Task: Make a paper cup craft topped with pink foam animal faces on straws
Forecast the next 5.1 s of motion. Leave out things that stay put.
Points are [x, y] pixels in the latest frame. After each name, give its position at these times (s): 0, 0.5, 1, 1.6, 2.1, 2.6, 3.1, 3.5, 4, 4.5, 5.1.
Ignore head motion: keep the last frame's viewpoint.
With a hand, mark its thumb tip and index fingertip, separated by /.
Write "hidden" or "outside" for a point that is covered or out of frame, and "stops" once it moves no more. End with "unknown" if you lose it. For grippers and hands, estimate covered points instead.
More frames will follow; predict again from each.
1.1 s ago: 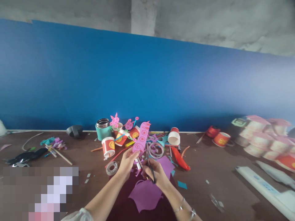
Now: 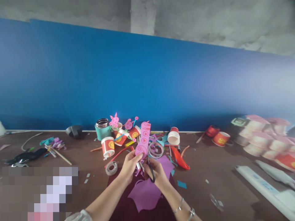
pink foam strip with drawn shapes: [143, 140] [144, 140] [145, 140] [146, 141] [147, 141] [149, 142] [152, 146] [156, 159] stops

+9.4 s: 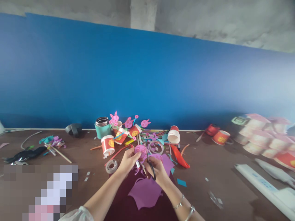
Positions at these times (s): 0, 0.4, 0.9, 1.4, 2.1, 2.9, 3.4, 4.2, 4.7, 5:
black-handled scissors: [149, 163] [149, 164] [149, 164] [148, 163] [154, 157] [154, 157] [156, 157] [156, 156] [164, 152] [165, 151]
pink foam strip with drawn shapes: [156, 157] [156, 157] [156, 157] [156, 157] [156, 157] [156, 157] [156, 157] [156, 157] [156, 157] [151, 159]
round pink foam animal face: [141, 152] [140, 151] [139, 152] [138, 153] [144, 157] [146, 156] [145, 155] [146, 153] [135, 177] [135, 177]
left hand: [145, 153]/[144, 154] [143, 151]/[142, 153] [143, 152]/[141, 155] [142, 152]/[141, 155] [148, 161]/[145, 157] [146, 156]/[143, 158] [147, 156]/[146, 156] [141, 154]/[140, 156] [128, 166]/[128, 169] [146, 161]/[144, 157]
right hand: [142, 163]/[145, 167] [142, 164]/[145, 168] [142, 164]/[144, 169] [141, 166]/[143, 168] [147, 160]/[151, 163] [149, 158]/[151, 163] [150, 156]/[152, 162] [151, 157]/[153, 160] [158, 150]/[159, 155] [159, 149]/[160, 154]

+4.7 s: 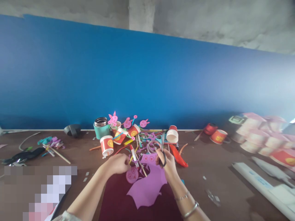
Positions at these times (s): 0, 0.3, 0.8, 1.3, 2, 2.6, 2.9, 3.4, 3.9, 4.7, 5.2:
black-handled scissors: [163, 152] [164, 151] [151, 157] [152, 160] [152, 160] [150, 162] [150, 162] [150, 162] [150, 161] [145, 155] [146, 157]
pink foam strip with drawn shapes: [149, 158] [150, 158] [141, 137] [148, 143] [148, 144] [153, 150] stops
left hand: [127, 166]/[127, 168] [145, 161]/[143, 156] [137, 144]/[136, 149] [143, 149]/[139, 152] [143, 149]/[139, 152] [145, 149]/[141, 153] [146, 150]/[143, 154] [145, 150]/[142, 153] [146, 151]/[142, 154] [140, 148]/[137, 150] [142, 149]/[138, 151]
right hand: [157, 149]/[158, 155] [158, 148]/[159, 153] [145, 163]/[147, 164] [145, 162]/[147, 165] [145, 163]/[148, 166] [143, 164]/[144, 165] [142, 163]/[146, 165] [142, 162]/[145, 165] [142, 162]/[145, 164] [138, 157]/[141, 160] [140, 158]/[142, 160]

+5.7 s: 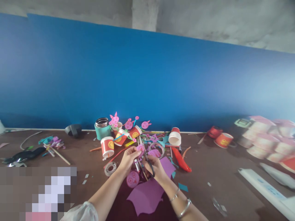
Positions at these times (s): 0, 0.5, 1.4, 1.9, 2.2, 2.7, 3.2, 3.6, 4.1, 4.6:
left hand: [143, 151]/[137, 153] [141, 149]/[138, 152] [144, 150]/[139, 154] [144, 150]/[139, 153] [143, 150]/[139, 153] [142, 150]/[139, 153] [143, 150]/[140, 153] [144, 152]/[142, 155] [144, 152]/[140, 153] [144, 152]/[143, 153]

